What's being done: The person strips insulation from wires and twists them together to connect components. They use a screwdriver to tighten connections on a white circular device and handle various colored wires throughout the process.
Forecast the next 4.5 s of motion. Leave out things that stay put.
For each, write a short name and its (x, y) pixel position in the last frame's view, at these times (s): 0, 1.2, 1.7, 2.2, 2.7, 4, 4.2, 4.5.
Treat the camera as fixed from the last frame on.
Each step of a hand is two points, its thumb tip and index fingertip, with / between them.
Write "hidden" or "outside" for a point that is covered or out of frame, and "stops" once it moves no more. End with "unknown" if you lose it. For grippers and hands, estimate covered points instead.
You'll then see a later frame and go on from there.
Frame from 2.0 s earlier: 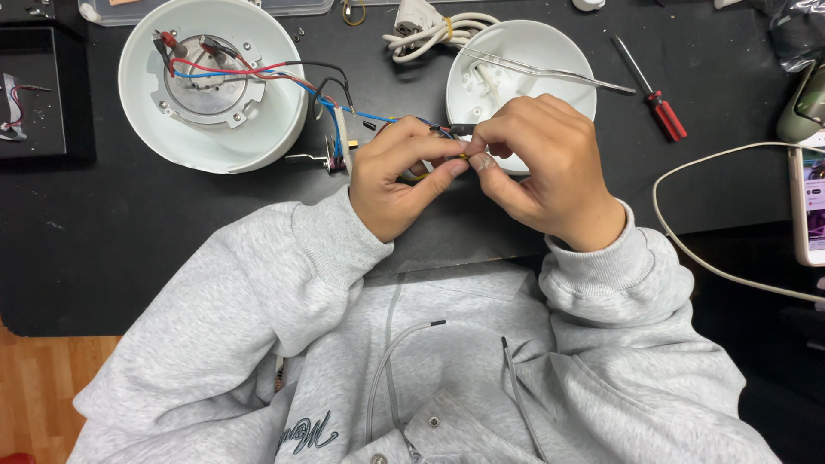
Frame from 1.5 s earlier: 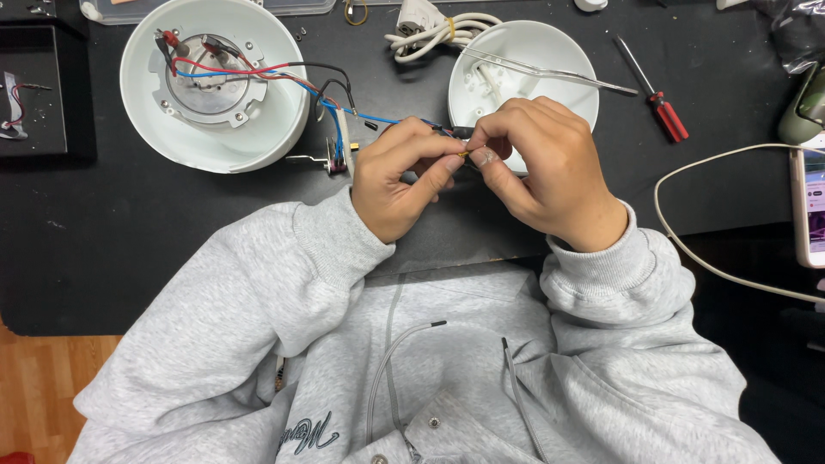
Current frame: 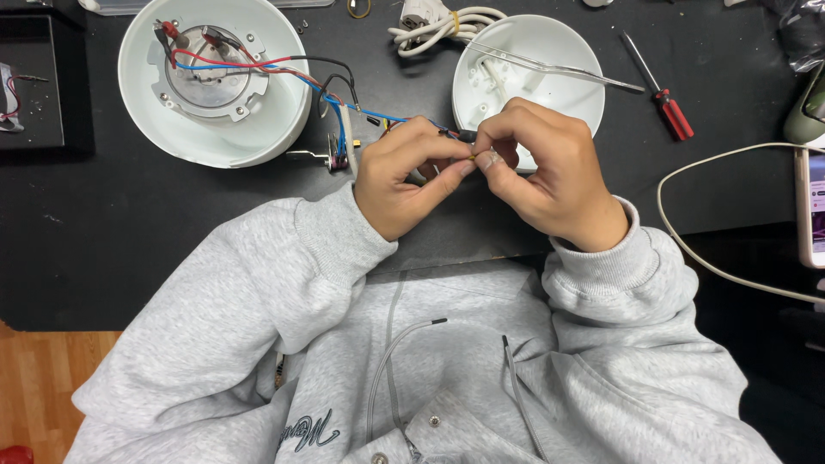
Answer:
yellow wire with ring terminal: (469, 157) (380, 124) (382, 124) (383, 123) (378, 121) (457, 191) (485, 208) (559, 219)
short black sleeve: hidden hidden hidden hidden (482, 150) (490, 144) (507, 138) (507, 158)
left hand: (468, 162)/(470, 154) (465, 159)/(470, 144) (464, 158)/(471, 144) (459, 150)/(469, 140) (456, 149)/(463, 140) (452, 148)/(460, 143) (454, 151)/(462, 144) (454, 163)/(466, 144)
right hand: (483, 147)/(481, 152) (472, 150)/(469, 151) (477, 145)/(469, 149) (475, 140)/(474, 132) (469, 144)/(471, 137) (479, 141)/(478, 133) (494, 135)/(496, 128) (506, 158)/(515, 131)

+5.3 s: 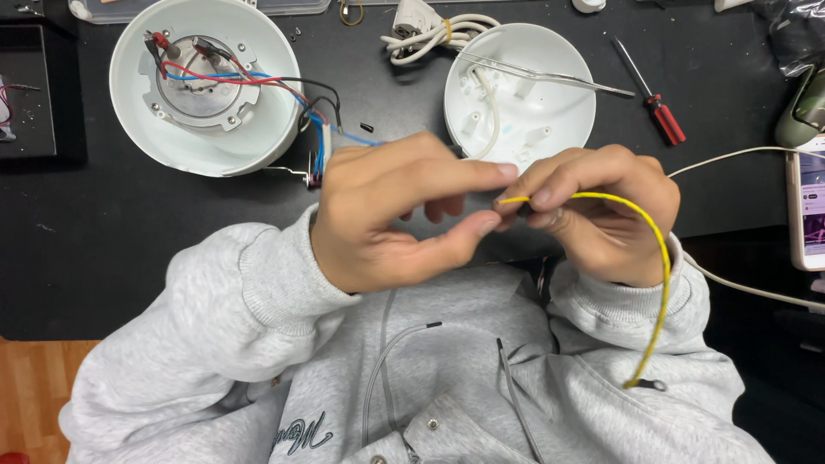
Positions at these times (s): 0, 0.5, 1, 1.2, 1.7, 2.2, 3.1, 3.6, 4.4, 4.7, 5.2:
yellow wire with ring terminal: (664, 251) (735, 257) (735, 296) (726, 317) (713, 329) (663, 343) (686, 338) (685, 339) (682, 342) (676, 340) (677, 336)
short black sleeve: (525, 209) (559, 237) (566, 262) (556, 275) (553, 280) (547, 279) (535, 278) (535, 276) (534, 275) (534, 272) (537, 263)
left hand: (494, 208)/(501, 178) (532, 233)/(544, 222) (531, 233)/(522, 248) (532, 244)/(518, 256) (528, 253)/(513, 259) (531, 262)/(536, 246) (526, 256)/(522, 252) (524, 257)/(515, 247) (522, 261)/(505, 250) (505, 245)/(518, 254) (504, 225)/(521, 231)
right hand: (535, 213)/(544, 198) (565, 244)/(584, 218) (582, 266)/(598, 252) (575, 274)/(582, 267) (562, 266)/(579, 277) (553, 269)/(562, 281) (546, 269)/(559, 280) (542, 264)/(557, 276) (537, 263)/(557, 275) (539, 258)/(553, 273) (546, 245)/(562, 263)

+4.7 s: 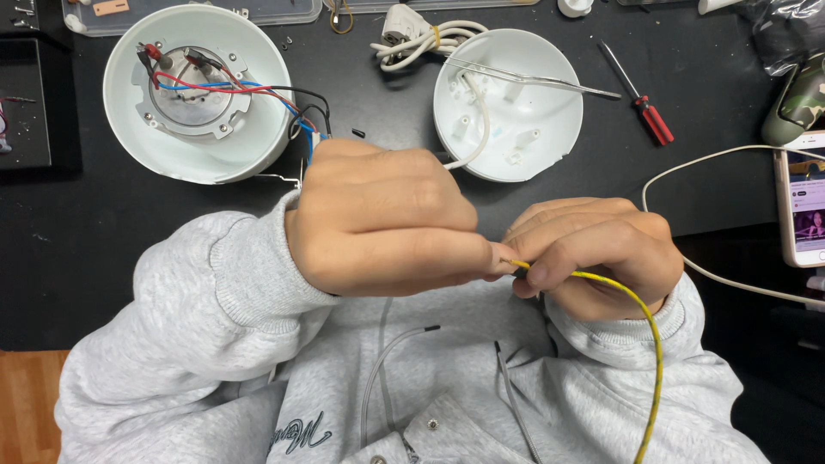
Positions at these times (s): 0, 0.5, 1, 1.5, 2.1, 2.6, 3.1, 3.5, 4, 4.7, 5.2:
yellow wire with ring terminal: (656, 335) (657, 331) (656, 325) (631, 322) (623, 309) (620, 302) (582, 296) (556, 306) (475, 249) (471, 235) (474, 233)
red, blue and black wire harness: (320, 133) (320, 133) (320, 133) (320, 133) (320, 133) (320, 133) (320, 133) (320, 133) (320, 133) (282, 101) (290, 108)
short black sleeve: (521, 272) (523, 263) hidden hidden (529, 233) (543, 231) (534, 219) hidden hidden hidden hidden
left hand: (487, 245)/(501, 254) (487, 226)/(504, 232) (506, 242)/(504, 224) (504, 244)/(496, 232) (501, 236)/(497, 238) (495, 224)/(488, 234) (496, 211)/(496, 216) (494, 217)/(490, 221) (480, 201)/(469, 198) (401, 156)/(416, 161) (415, 180)/(435, 166)
right hand: (526, 259)/(539, 273) (532, 245)/(547, 263) (545, 248)/(555, 251) (541, 252)/(541, 252) (540, 250)/(538, 248) (562, 261)/(549, 247) (540, 242)/(532, 238) (542, 259)/(518, 253) (489, 236)/(498, 214) (482, 204)/(481, 191) (496, 197)/(497, 175)

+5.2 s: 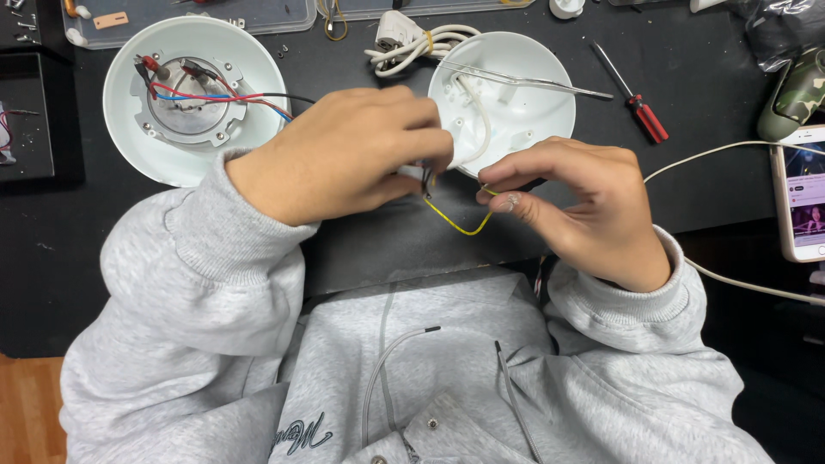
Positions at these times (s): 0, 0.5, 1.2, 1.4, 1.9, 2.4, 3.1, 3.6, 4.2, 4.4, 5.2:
yellow wire with ring terminal: (469, 233) (456, 197) (448, 208) (451, 196) (448, 186) (449, 178) (455, 179) (457, 187) (466, 193) (466, 191) (436, 206)
red, blue and black wire harness: (284, 113) (289, 106) (303, 111) (304, 112) (300, 112) (302, 112) stops
short black sleeve: hidden (528, 145) (523, 148) (521, 149) (518, 151) (520, 145) (523, 145) (516, 140) (507, 137) (506, 139) (510, 161)
left hand: (411, 182)/(430, 167) (461, 141)/(450, 134) (467, 147)/(466, 139) (466, 141)/(464, 136) (465, 130)/(432, 114) (460, 130)/(446, 130) (465, 149)/(465, 139) (463, 141)/(468, 138) (467, 142)/(464, 137) (467, 143)/(467, 134) (469, 156)/(469, 145)
right hand: (490, 197)/(490, 175) (483, 150)/(495, 131) (480, 152)/(484, 127) (483, 145)/(494, 111) (477, 146)/(490, 128) (479, 139)/(497, 119) (480, 139)/(494, 128) (475, 142)/(488, 129) (478, 138)/(487, 120) (476, 138)/(483, 125) (463, 154)/(482, 144)

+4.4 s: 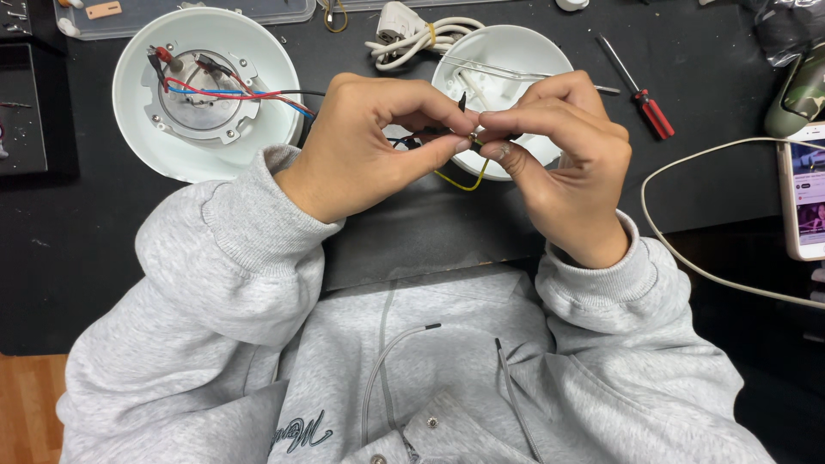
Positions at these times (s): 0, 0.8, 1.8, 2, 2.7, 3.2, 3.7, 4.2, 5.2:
yellow wire with ring terminal: (469, 188) (439, 204) (452, 176) (449, 182) (433, 185) (421, 190) (431, 138) (415, 140) (423, 143)
red, blue and black wire harness: (304, 108) (306, 110) (303, 113) (303, 114) (301, 113) (301, 114) (311, 107) (318, 117) (322, 118)
short black sleeve: (511, 135) (515, 158) hidden hidden hidden hidden hidden hidden hidden
left hand: (470, 139)/(470, 130) (473, 153)/(472, 142) (468, 162)/(469, 155) (464, 170)/(466, 161) (463, 176)/(460, 157) (462, 183)/(451, 156) (471, 160)/(468, 145) (458, 143)/(472, 139) (475, 153)/(484, 143)
right hand: (479, 134)/(487, 121) (466, 150)/(486, 140) (456, 160)/(468, 149) (452, 163)/(462, 158) (462, 146)/(459, 154) (462, 141)/(461, 157) (489, 127)/(485, 143) (489, 123)/(485, 142) (484, 129)/(487, 147)

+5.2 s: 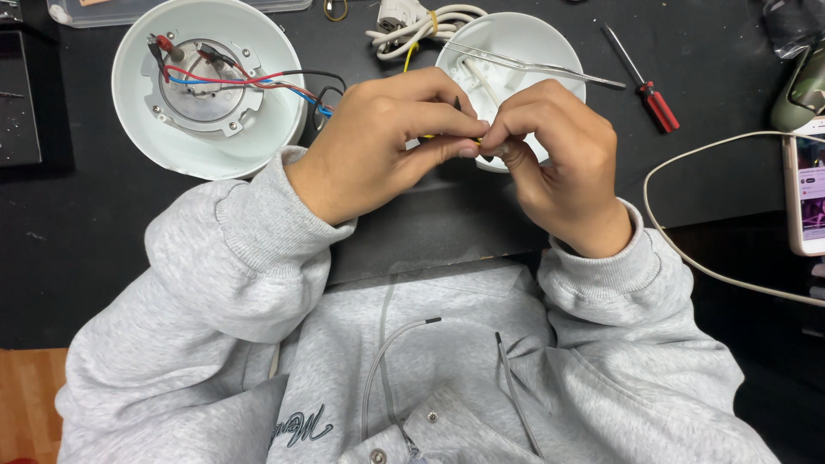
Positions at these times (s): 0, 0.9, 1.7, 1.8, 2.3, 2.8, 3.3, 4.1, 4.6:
yellow wire with ring terminal: (425, 135) (413, 89) (492, 126) (492, 126) (490, 131) (430, 144) (428, 151) (490, 147) (493, 145)
left hand: (478, 147)/(488, 136) (483, 149)/(479, 142) (468, 130)/(482, 131) (468, 131)/(480, 131) (472, 138)/(481, 135) (489, 145)/(486, 143) (486, 156)/(485, 157) (486, 139)/(478, 136) (487, 135)/(481, 135)
right hand: (487, 122)/(491, 140) (484, 124)/(496, 131) (493, 118)/(511, 131) (491, 118)/(509, 130) (495, 127)/(503, 130) (500, 128)/(503, 138) (504, 135)/(493, 151) (502, 152)/(506, 146) (503, 132)/(509, 141)

